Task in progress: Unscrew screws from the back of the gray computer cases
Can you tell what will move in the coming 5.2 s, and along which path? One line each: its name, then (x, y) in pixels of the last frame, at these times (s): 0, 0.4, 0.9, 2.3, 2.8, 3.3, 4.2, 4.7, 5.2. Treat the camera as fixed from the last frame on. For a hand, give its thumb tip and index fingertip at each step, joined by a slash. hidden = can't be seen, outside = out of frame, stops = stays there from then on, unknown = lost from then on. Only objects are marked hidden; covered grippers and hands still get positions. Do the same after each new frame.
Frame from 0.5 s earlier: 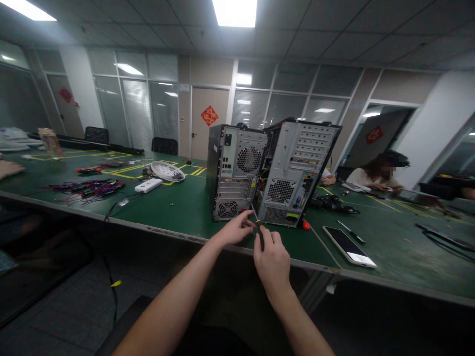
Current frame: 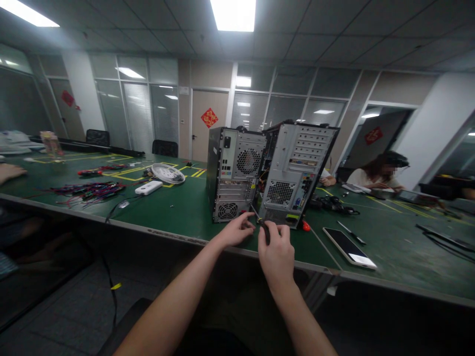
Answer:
left hand: (254, 231)/(255, 215) (253, 230)/(255, 219) (218, 190)/(212, 186) (224, 200)/(211, 183) stops

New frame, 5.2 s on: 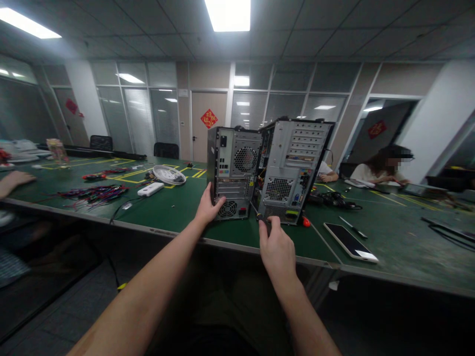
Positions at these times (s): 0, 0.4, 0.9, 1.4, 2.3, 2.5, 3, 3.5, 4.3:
right hand: (262, 223)/(264, 223) (263, 230)/(262, 221) (264, 223)/(267, 226) (265, 224)/(271, 226) (269, 230)/(271, 230) (273, 233)/(272, 230) (271, 232)/(272, 231) (270, 231)/(272, 231) (267, 233)/(273, 242)

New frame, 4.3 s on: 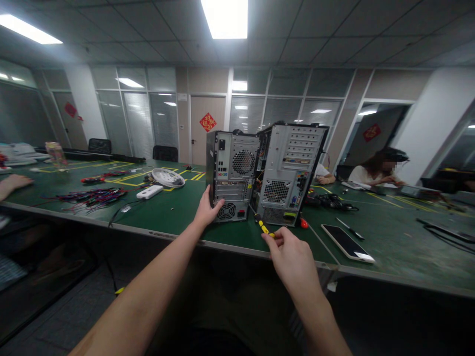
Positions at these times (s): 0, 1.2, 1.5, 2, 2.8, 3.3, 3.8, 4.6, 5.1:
right hand: (265, 235)/(271, 243) (267, 234)/(275, 242) (269, 236)/(273, 238) (275, 236)/(273, 232) (270, 236)/(276, 246) (270, 235)/(276, 247) (273, 235)/(276, 240) (266, 226)/(273, 247) (268, 226)/(273, 226)

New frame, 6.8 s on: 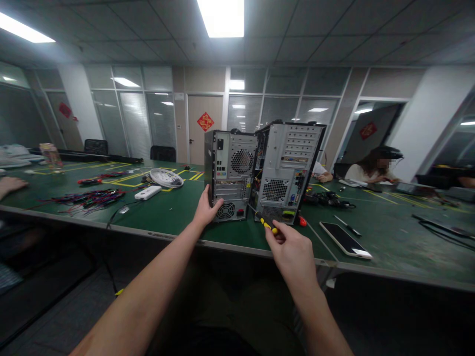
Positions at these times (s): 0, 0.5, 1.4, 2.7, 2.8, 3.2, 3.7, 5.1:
right hand: (269, 227)/(269, 222) (269, 226)/(269, 221) (276, 230)/(276, 225) (271, 232)/(272, 228) (273, 233)/(273, 228) (274, 233)/(274, 227) (270, 229)/(273, 234) (270, 232)/(275, 239)

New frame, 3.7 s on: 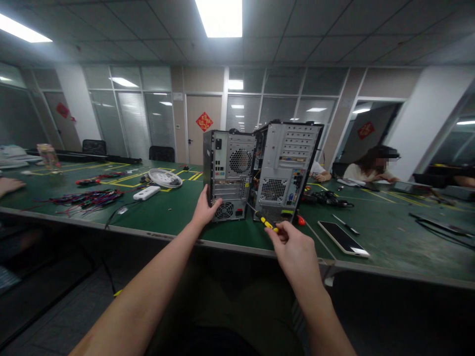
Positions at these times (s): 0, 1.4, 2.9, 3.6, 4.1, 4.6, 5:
right hand: (268, 229)/(272, 233) (268, 231)/(273, 238) (263, 226)/(273, 238) (266, 223)/(275, 238) (266, 222)/(275, 235) (266, 221)/(280, 240) (273, 225)/(271, 220)

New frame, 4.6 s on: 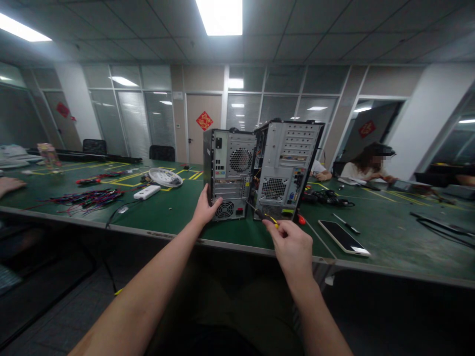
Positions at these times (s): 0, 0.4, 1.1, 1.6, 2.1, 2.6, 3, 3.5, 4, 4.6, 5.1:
right hand: (266, 220)/(281, 239) (273, 224)/(271, 219) (271, 219)/(272, 220) (272, 222)/(272, 218) (273, 223)/(273, 220) (275, 224)/(275, 221) (279, 224)/(279, 221) (279, 226)/(281, 226) stops

